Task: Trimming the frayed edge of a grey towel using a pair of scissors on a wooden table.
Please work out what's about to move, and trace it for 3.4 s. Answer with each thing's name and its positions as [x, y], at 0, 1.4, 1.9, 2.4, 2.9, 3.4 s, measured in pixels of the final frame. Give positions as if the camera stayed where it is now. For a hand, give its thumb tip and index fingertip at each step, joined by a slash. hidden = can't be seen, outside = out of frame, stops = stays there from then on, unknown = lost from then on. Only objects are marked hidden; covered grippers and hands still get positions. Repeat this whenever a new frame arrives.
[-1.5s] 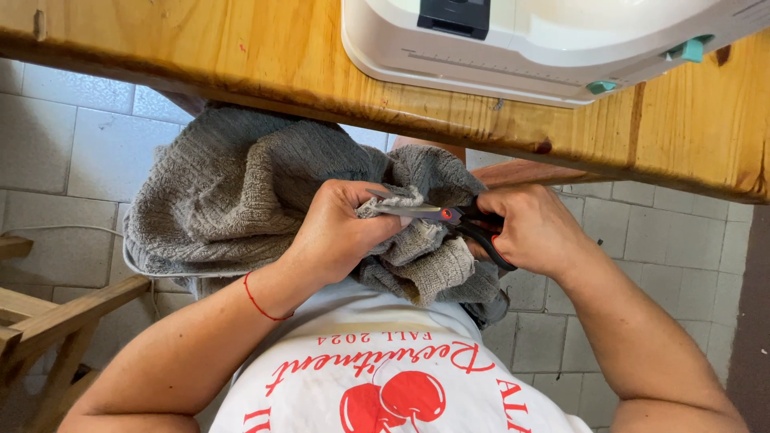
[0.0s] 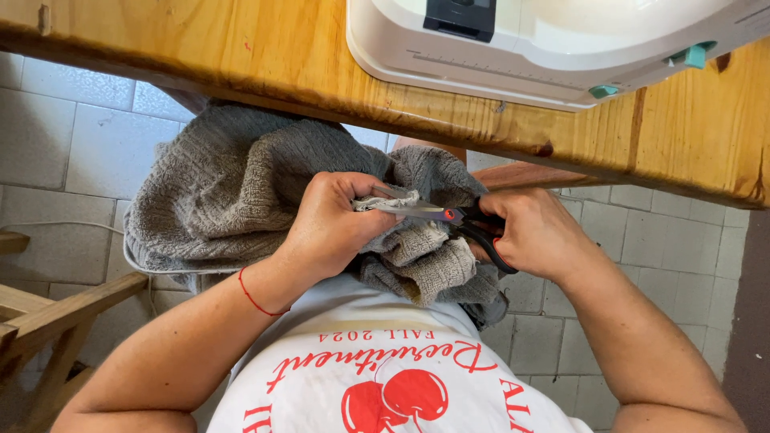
black and red scissors: [454, 216] [470, 218] [462, 223] [464, 226] [458, 220] [451, 217]
left hand: [396, 214]/[404, 211] [372, 213]/[390, 193] [391, 198]/[384, 210] [398, 204]/[387, 214] stops
right hand: [466, 249]/[491, 232] [476, 260]/[509, 244] [464, 263]/[498, 250] [464, 274]/[496, 253] [466, 274]/[493, 240] [461, 263]/[492, 236]

